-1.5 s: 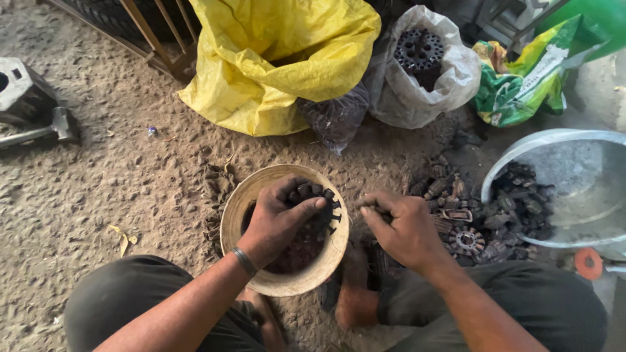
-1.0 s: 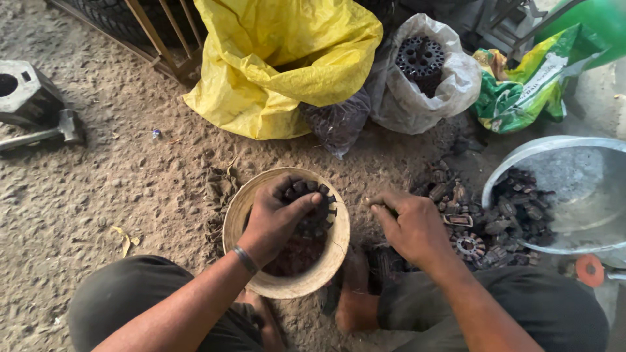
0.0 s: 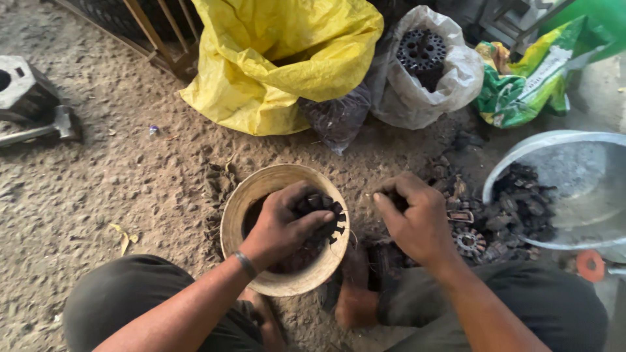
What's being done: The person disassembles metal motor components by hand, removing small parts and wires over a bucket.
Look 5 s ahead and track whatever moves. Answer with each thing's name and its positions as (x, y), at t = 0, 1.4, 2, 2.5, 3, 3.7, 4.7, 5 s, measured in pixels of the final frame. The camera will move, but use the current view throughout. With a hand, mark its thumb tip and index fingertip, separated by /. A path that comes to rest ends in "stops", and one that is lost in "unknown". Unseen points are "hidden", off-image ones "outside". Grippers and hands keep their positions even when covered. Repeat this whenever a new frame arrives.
left hand: (329, 218)/(319, 200) (328, 218)/(321, 202) (325, 208)/(317, 193) (327, 216)/(318, 198) (325, 212)/(319, 200) (323, 208)/(314, 194) (329, 215)/(320, 199) (332, 221)/(328, 208)
right hand: (378, 200)/(380, 196) (373, 200)/(373, 200) (351, 219)/(352, 210) (374, 205)/(376, 204) (350, 221)/(345, 202) (374, 205)/(376, 204) (360, 210)/(362, 203) (357, 213)/(357, 207)

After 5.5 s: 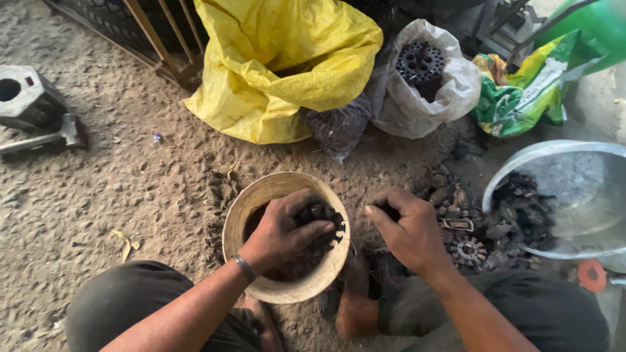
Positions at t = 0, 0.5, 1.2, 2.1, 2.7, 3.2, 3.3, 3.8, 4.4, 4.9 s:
left hand: (331, 229)/(325, 214) (324, 210)/(320, 205) (332, 234)/(327, 221) (331, 226)/(325, 211) (329, 222)/(323, 208) (332, 227)/(327, 210) (329, 221)/(320, 206) (327, 219)/(319, 203) (330, 229)/(325, 212) (330, 225)/(322, 208)
right hand: (370, 213)/(373, 208) (352, 225)/(351, 213) (376, 201)/(377, 196) (356, 215)/(358, 208) (358, 219)/(356, 201) (358, 217)/(359, 212) (359, 221)/(359, 215) (356, 225)/(354, 209) (354, 220)/(357, 214) (362, 217)/(366, 212)

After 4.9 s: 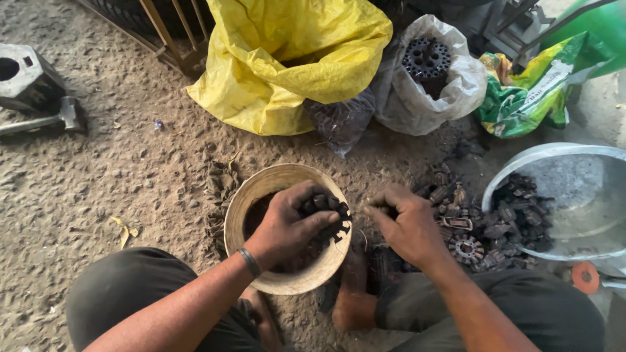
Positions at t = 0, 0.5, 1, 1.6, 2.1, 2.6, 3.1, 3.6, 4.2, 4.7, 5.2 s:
black toothed motor stator with wire coils: (327, 216) (320, 211) (317, 211) (308, 203) (307, 199) (319, 206) (324, 207) (328, 214) (338, 227) (337, 226) (332, 222)
left hand: (336, 218)/(328, 201) (332, 211)/(322, 196) (330, 211)/(322, 192) (318, 200)/(312, 187) (313, 191)/(308, 181) (321, 203)/(321, 189) (333, 204)/(328, 188) (312, 182)/(336, 199) (339, 210)/(334, 200) (341, 216)/(335, 204) (337, 209)/(333, 195)
right hand: (368, 212)/(372, 206) (356, 225)/(353, 213) (370, 222)/(364, 212) (395, 209)/(394, 200) (416, 197)/(435, 164) (353, 226)/(351, 204) (357, 230)/(356, 226) (371, 217)/(370, 214) (374, 223)/(375, 217) (360, 234)/(364, 229) (358, 239)/(360, 231)

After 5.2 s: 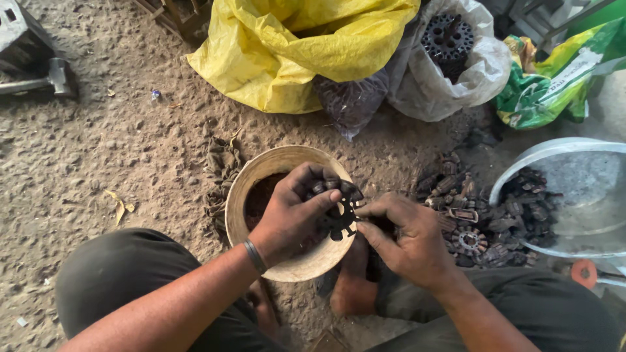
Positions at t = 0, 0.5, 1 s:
black toothed motor stator with wire coils: (335, 207) (329, 207) (305, 183)
left hand: (341, 193)/(337, 178) (334, 193)/(327, 180) (297, 160)/(298, 143)
right hand: (361, 226)/(364, 218) (367, 224)/(367, 209) (325, 252)/(324, 212)

